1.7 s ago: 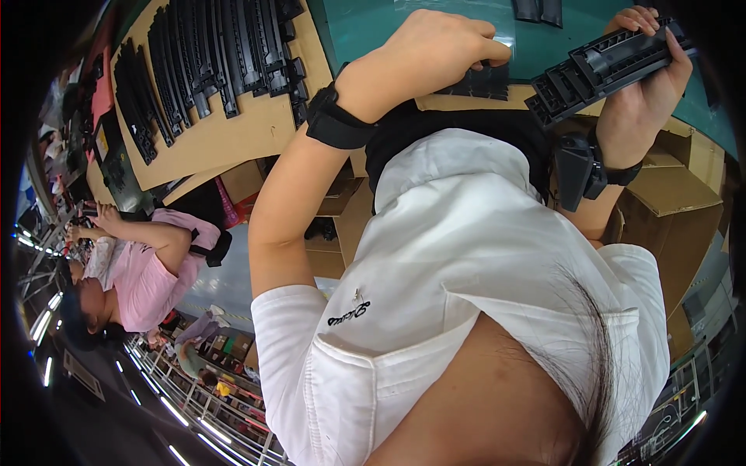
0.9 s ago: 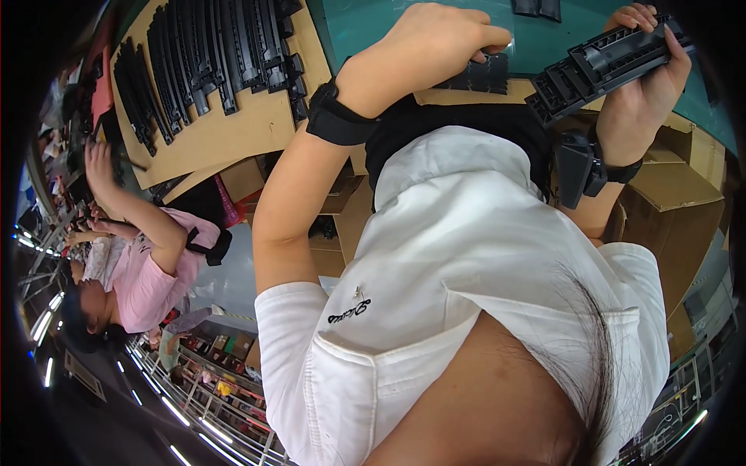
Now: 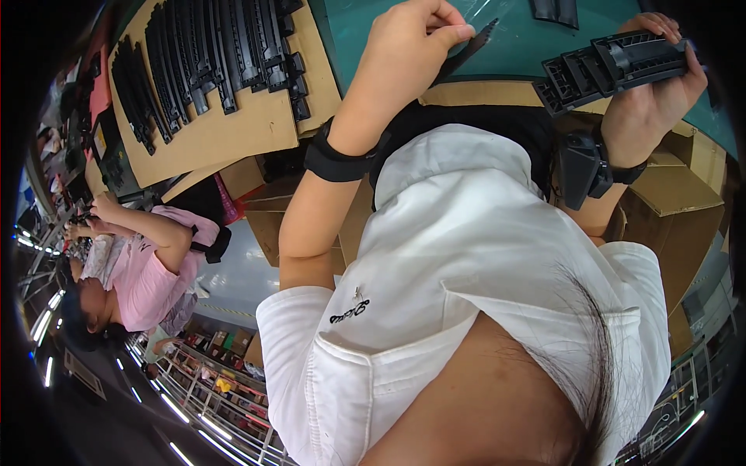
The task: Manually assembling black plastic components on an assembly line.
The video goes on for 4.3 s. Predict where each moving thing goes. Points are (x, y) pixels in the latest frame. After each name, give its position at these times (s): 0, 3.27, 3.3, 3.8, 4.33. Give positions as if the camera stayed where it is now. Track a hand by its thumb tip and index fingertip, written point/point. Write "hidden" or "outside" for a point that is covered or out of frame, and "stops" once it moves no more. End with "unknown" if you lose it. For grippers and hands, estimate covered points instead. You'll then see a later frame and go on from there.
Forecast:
bunch of curved black plastic strips: (614, 68) (625, 85) (625, 86) (642, 97) (636, 82)
clear sheet of black adhesive pads: (469, 29) (507, 60) (507, 60) (507, 60) (515, 45)
left hand: (459, 30)/(451, 38) (570, 102)/(540, 54) (571, 101)/(541, 51) (521, 44)/(520, 58) (540, 67)/(537, 63)

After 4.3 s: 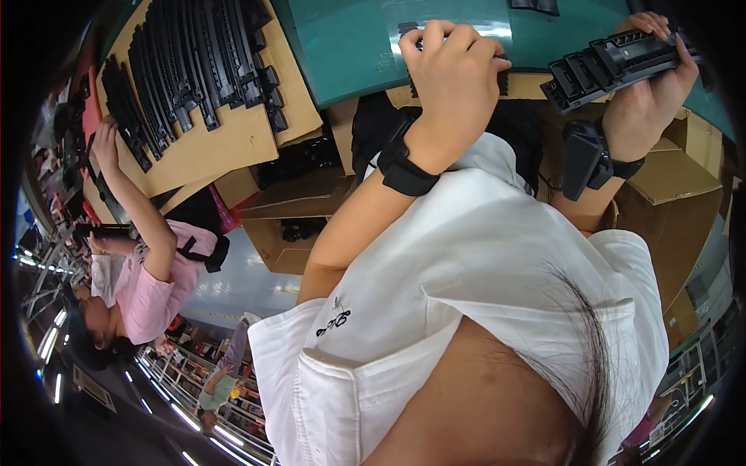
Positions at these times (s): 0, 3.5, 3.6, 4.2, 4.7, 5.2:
bunch of curved black plastic strips: (614, 65) (649, 83) (645, 79) hidden hidden (78, 87)
left hand: (500, 60)/(495, 56) (557, 133)/(583, 145) (590, 120)/(579, 102) (647, 456)/(601, 399) unknown

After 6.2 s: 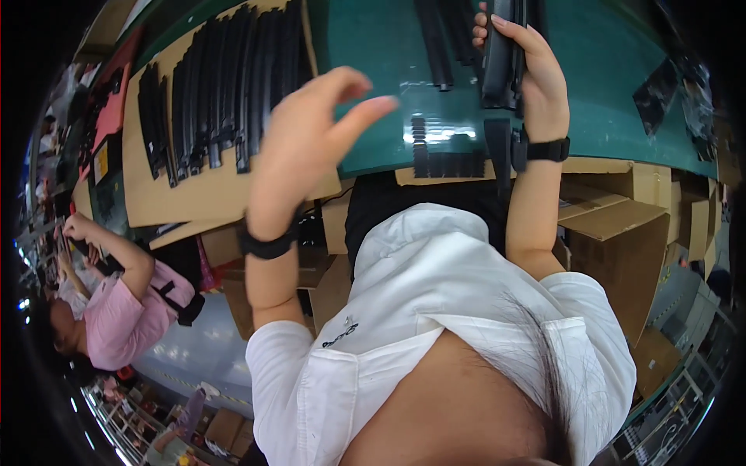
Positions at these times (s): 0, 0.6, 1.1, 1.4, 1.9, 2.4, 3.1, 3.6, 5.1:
bunch of curved black plastic strips: (504, 41) (427, 116) (443, 115) (453, 114) (466, 82) (473, 60) (378, 142) (366, 146) (378, 138)
left hand: (390, 108)/(362, 92) (428, 142)/(430, 137) (433, 128)/(426, 101) (438, 125)/(440, 108) (441, 143)/(419, 122) (405, 140)/(399, 93) (323, 124)/(361, 140) (308, 175)/(326, 168) (325, 145)/(370, 155)
right hand: (496, 20)/(483, 11) (417, 85)/(394, 83) (443, 86)/(438, 68) (457, 78)/(444, 64) (482, 44)/(470, 34) (531, 9)/outside (402, 88)/(380, 83) (423, 90)/(386, 78) (427, 77)/(383, 62)

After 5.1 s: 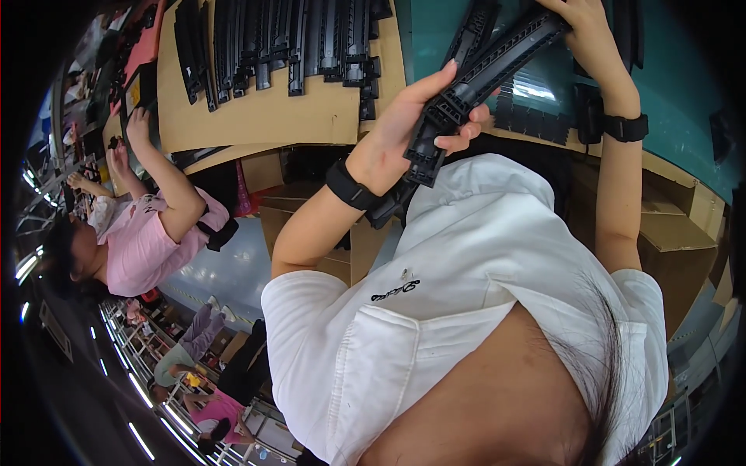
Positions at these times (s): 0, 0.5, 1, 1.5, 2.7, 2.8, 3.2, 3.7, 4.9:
bunch of curved black plastic strips: (484, 72) (524, 62) (551, 100) (536, 109) (614, 119) (623, 115) (636, 125) (655, 136) (649, 150)
clear sheet of black adhesive pads: (534, 96) (534, 96) (534, 96) (534, 96) (534, 96) (534, 96) (534, 96) (555, 83) hidden
left hand: (438, 60)/(499, 87) (523, 78)/(537, 100) (547, 74)/(562, 109) (539, 82)/(552, 118) (600, 108)/(615, 150) (600, 114)/(613, 164) (563, 113)/(567, 109) (597, 117)/(600, 112) (640, 140)/(645, 137)
right hand: (561, 20)/outside (598, 20)/(610, 1) (549, 45)/(533, 26) (533, 48)/(524, 36) (649, 75)/(633, 58) (657, 79)/(646, 66) (672, 95)/(665, 86) (687, 111)/(683, 103) (684, 102)/(681, 109)

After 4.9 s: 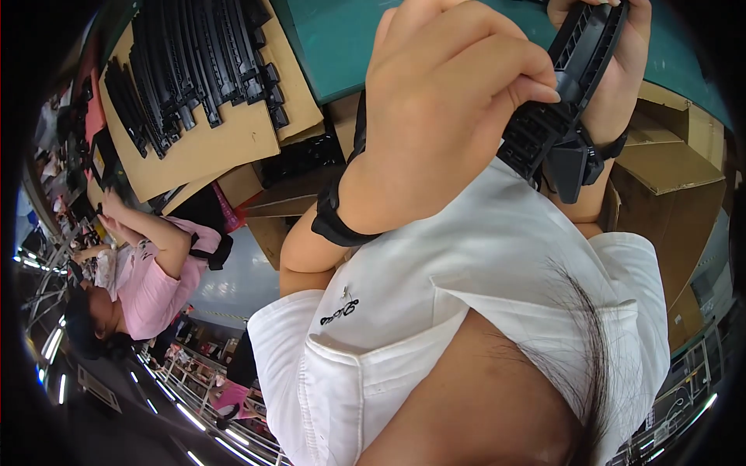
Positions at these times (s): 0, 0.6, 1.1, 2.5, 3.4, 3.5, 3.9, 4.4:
bunch of curved black plastic strips: (571, 82) (572, 84) hidden (573, 101) (578, 95) (578, 90) (614, 64) (607, 53)
clear sheet of black adhesive pads: hidden hidden hidden (429, 38) (429, 38) (429, 38) (429, 38) (434, 3)
left hand: (518, 74)/(523, 64) (514, 95)/(524, 88) (509, 98)/(527, 98) (549, 123)/(526, 115) (559, 148)/(537, 57) (557, 142)/(536, 53) (494, 71)/(487, 49) (482, 35)/(477, 29)

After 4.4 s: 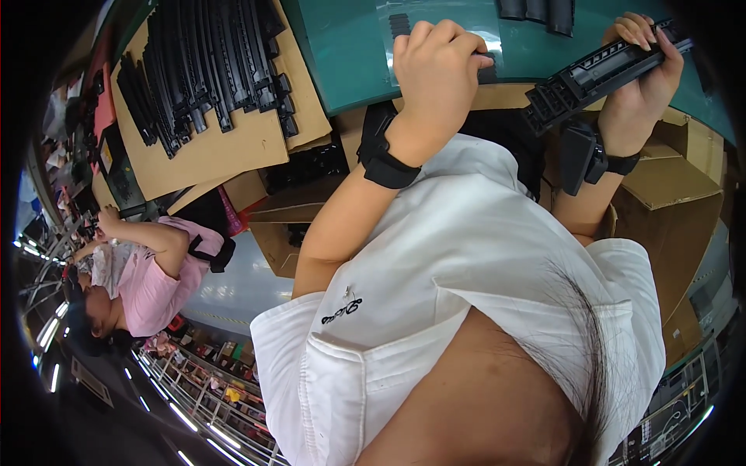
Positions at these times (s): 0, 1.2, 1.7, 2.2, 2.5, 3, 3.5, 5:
bunch of curved black plastic strips: (600, 76) (586, 105) (588, 102) (589, 108) (586, 112) (573, 108) (569, 131) (591, 97)
clear sheet of black adhesive pads: (443, 29) (433, 61) (433, 61) (433, 61) (433, 61) (433, 61) (433, 61) (442, 44)
left hand: (485, 57)/(480, 53) (505, 71)/(500, 63) (542, 118)/(547, 115) (544, 138)/(553, 133) (545, 151)/(556, 145) (513, 160)/(529, 143) (535, 149)/(527, 147) (481, 64)/(475, 63)
right hand: (662, 45)/(654, 37) (650, 28)/(645, 42) (642, 22)/(637, 38) (639, 25)/(636, 43) (646, 25)/(641, 40) (635, 19)/(629, 34) (648, 29)/(638, 38) (669, 43)/(662, 54)

